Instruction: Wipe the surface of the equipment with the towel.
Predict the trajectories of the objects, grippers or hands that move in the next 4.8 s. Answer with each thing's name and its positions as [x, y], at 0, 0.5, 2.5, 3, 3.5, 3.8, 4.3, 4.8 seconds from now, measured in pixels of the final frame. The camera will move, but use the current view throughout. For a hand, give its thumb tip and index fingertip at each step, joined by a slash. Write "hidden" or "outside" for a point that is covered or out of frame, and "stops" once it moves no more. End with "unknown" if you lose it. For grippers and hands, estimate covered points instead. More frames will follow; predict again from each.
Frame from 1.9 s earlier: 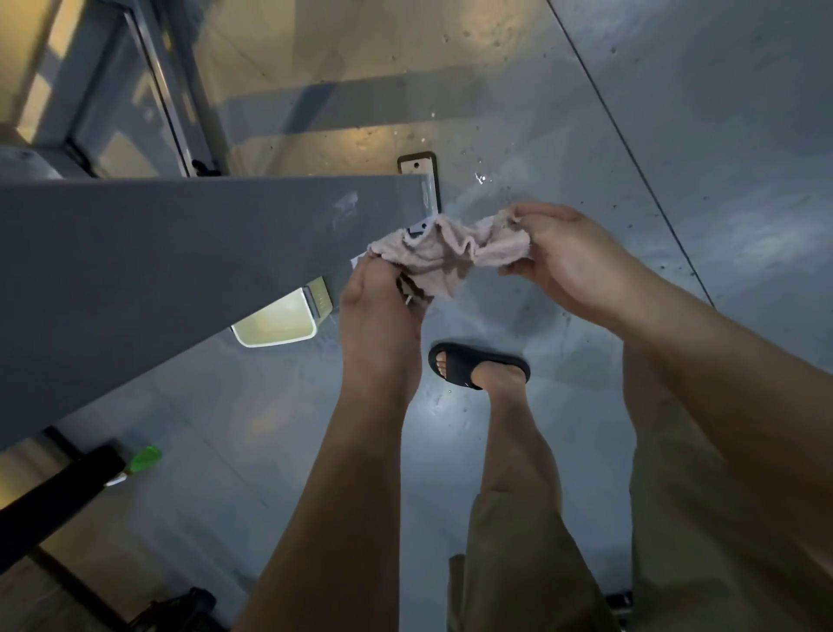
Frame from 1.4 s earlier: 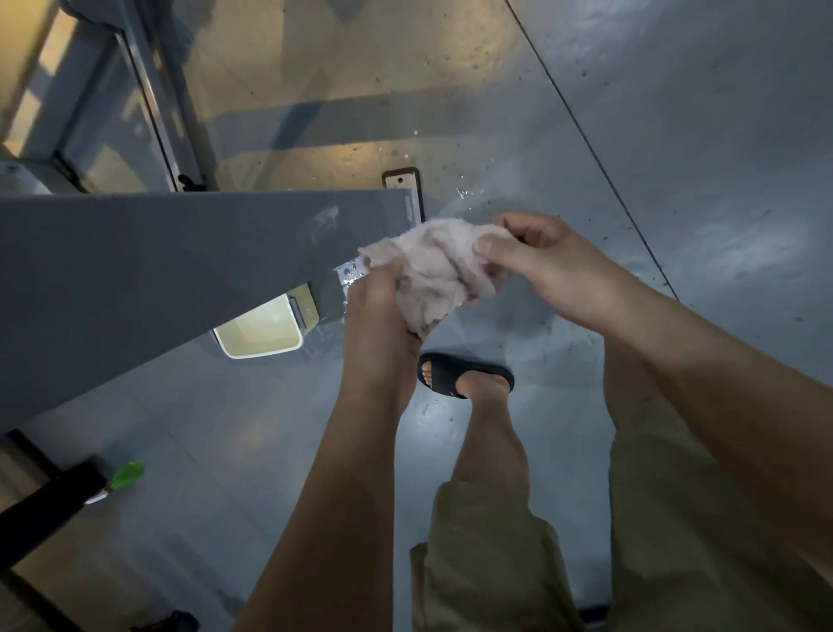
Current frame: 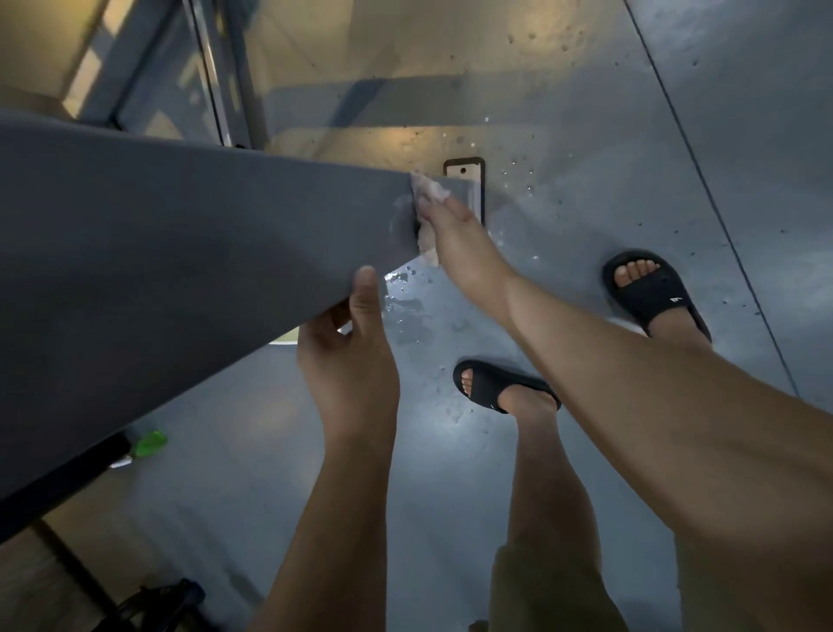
small pale pink towel: [428, 208] [418, 182] hidden hidden hidden hidden hidden hidden
left hand: [359, 270]/[367, 278] [325, 288]/[357, 298] outside unknown
right hand: [421, 203]/[406, 193] [412, 174]/[416, 162] unknown

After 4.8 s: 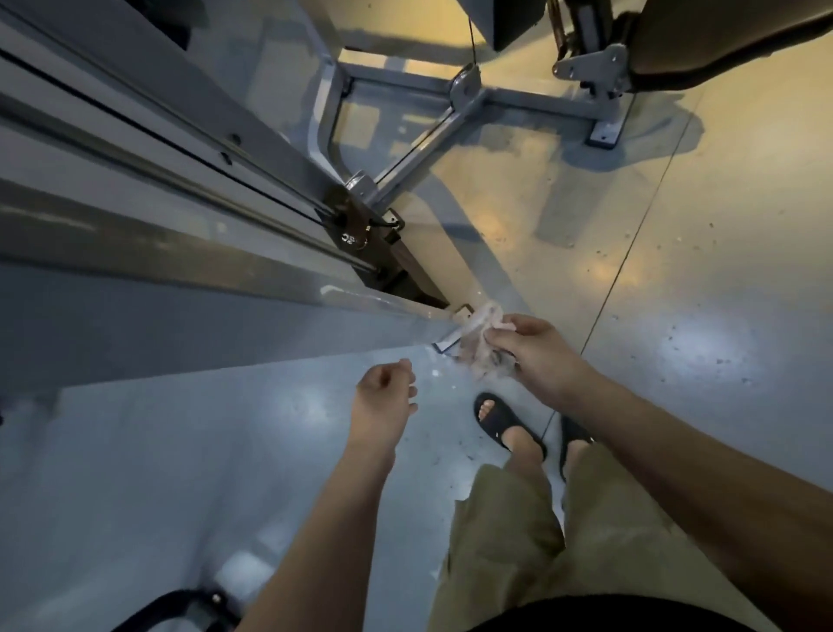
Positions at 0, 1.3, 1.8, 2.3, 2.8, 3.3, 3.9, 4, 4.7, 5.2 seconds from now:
small pale pink towel: [479, 339] [434, 315] [429, 309] [426, 319] [426, 311] [421, 304] [424, 322] [419, 303] [427, 310] [411, 316]
left hand: [400, 364]/[412, 371] [387, 334]/[374, 347] [387, 334]/[369, 346] [388, 336]/[368, 345] [390, 334]/[368, 341] stops
right hand: [485, 334]/[483, 347] [438, 319]/[423, 308] [433, 312]/[421, 303] [431, 314]/[420, 305] [433, 313]/[418, 301] [429, 305]/[415, 294] [428, 314]/[413, 303] [426, 302]/[412, 295] [428, 303]/[415, 296] [423, 314]/[406, 302]

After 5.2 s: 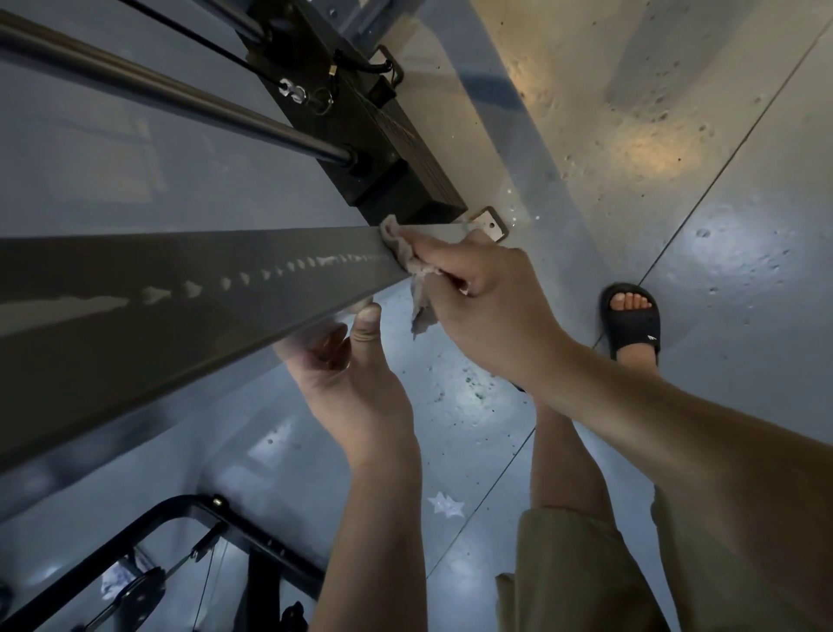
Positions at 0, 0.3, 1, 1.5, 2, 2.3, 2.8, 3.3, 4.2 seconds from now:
small pale pink towel: [413, 271] [414, 273] [425, 255] [429, 285] [419, 248] [417, 269] [365, 283] [394, 304] [362, 316]
left hand: [370, 303]/[321, 307] [369, 305]/[318, 311] [370, 303]/[313, 310] [368, 304]/[318, 306] [368, 304]/[319, 305] [372, 304]/[323, 304] [273, 392]/[141, 416] [207, 378]/[94, 442] [243, 364]/[138, 412]
right hand: [438, 267]/[402, 239] [438, 271]/[408, 262] [448, 269]/[429, 275] [444, 270]/[417, 260] [436, 246]/[400, 239] [439, 269]/[400, 263] [399, 286]/[391, 313] [400, 285]/[354, 248] [376, 277]/[321, 213]

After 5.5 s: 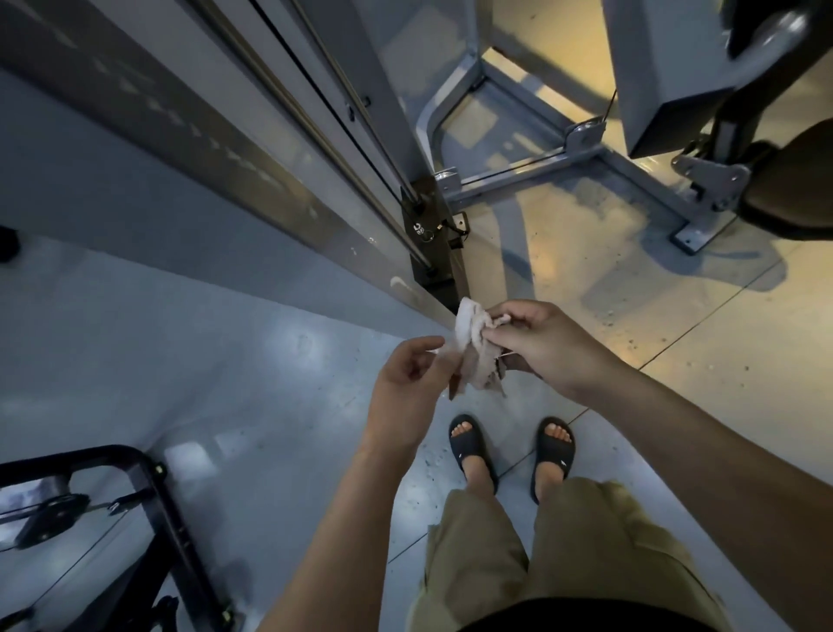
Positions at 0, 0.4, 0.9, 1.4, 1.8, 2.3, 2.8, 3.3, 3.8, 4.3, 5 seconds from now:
small pale pink towel: [476, 344] [469, 369] [391, 419] [362, 478] [425, 472] [469, 391] [477, 306] [418, 306] [404, 295] [413, 307] [398, 278]
left hand: [454, 353]/[448, 344] [439, 375]/[453, 386] [356, 419]/[391, 411] [305, 469]/[330, 454] [370, 461]/[407, 458] [453, 374]/[464, 377] [369, 331]/[354, 327] [331, 287]/[290, 300] stops
right hand: [484, 331]/[473, 328] [485, 371]/[458, 363] [392, 427]/[388, 391] [385, 459]/[400, 455] [399, 452]/[399, 443] [459, 374]/[449, 346] [488, 285]/[474, 268] [424, 311]/[414, 276] [415, 293]/[405, 269] [420, 289]/[408, 260] [403, 289]/[393, 250]

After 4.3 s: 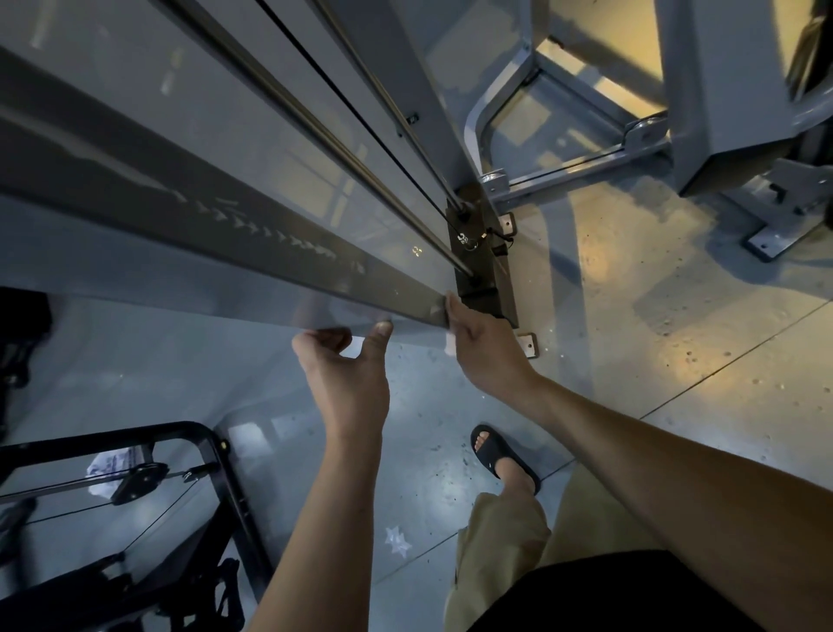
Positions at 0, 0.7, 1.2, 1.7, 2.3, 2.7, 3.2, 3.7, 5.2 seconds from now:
small pale pink towel: [450, 334] [437, 308] [441, 316] [426, 320] [453, 336] [451, 331] [442, 325] [477, 328] [370, 293]
left hand: [378, 320]/[338, 334] [379, 320]/[337, 331] [381, 322]/[337, 329] [382, 322]/[335, 320] [382, 321]/[334, 315] [381, 323]/[329, 312] [380, 326]/[327, 312] [376, 328]/[335, 316] [291, 297]/[221, 302]
right hand: [458, 318]/[448, 288] [441, 319]/[433, 281] [450, 333]/[443, 283] [430, 348]/[433, 288] [458, 345]/[453, 292] [460, 315]/[448, 310] [450, 301]/[442, 304] [469, 321]/[470, 321] [357, 243]/[366, 273]

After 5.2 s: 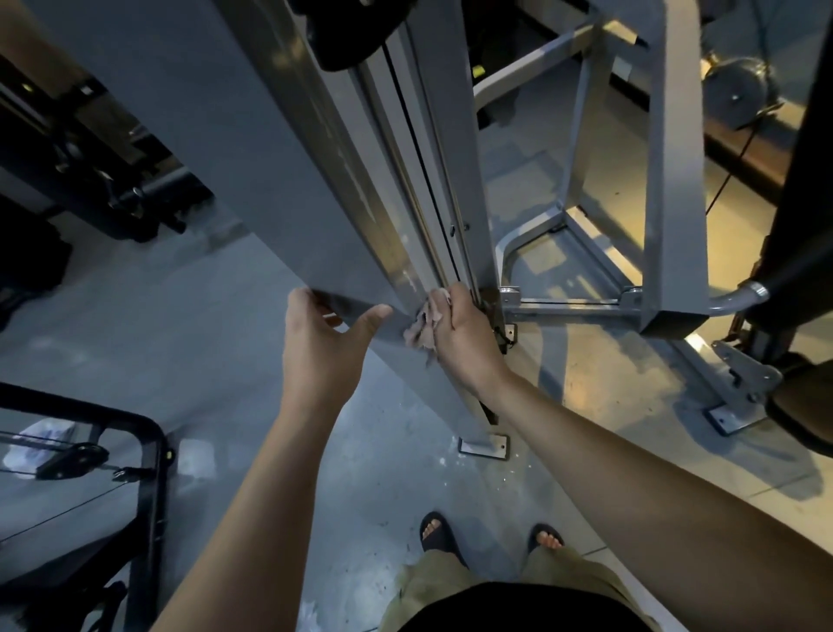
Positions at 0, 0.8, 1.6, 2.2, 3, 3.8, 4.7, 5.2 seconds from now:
small pale pink towel: [428, 321] [427, 321] [424, 310] [416, 300] [387, 250] [371, 208] [382, 249] [360, 207]
left hand: [386, 303]/[339, 293] [384, 307]/[334, 283] [384, 306]/[334, 274] [353, 270]/[288, 231] [351, 270]/[285, 235] [353, 268]/[286, 231] [35, 15]/[105, 61] [74, 48]/[157, 86]
right hand: [432, 287]/[431, 307] [439, 307]/[438, 314] [440, 311]/[425, 298] [416, 294]/[408, 301] [396, 248]/[391, 256] [383, 219]/[374, 204] [382, 235]/[394, 241] [383, 196]/[375, 171]

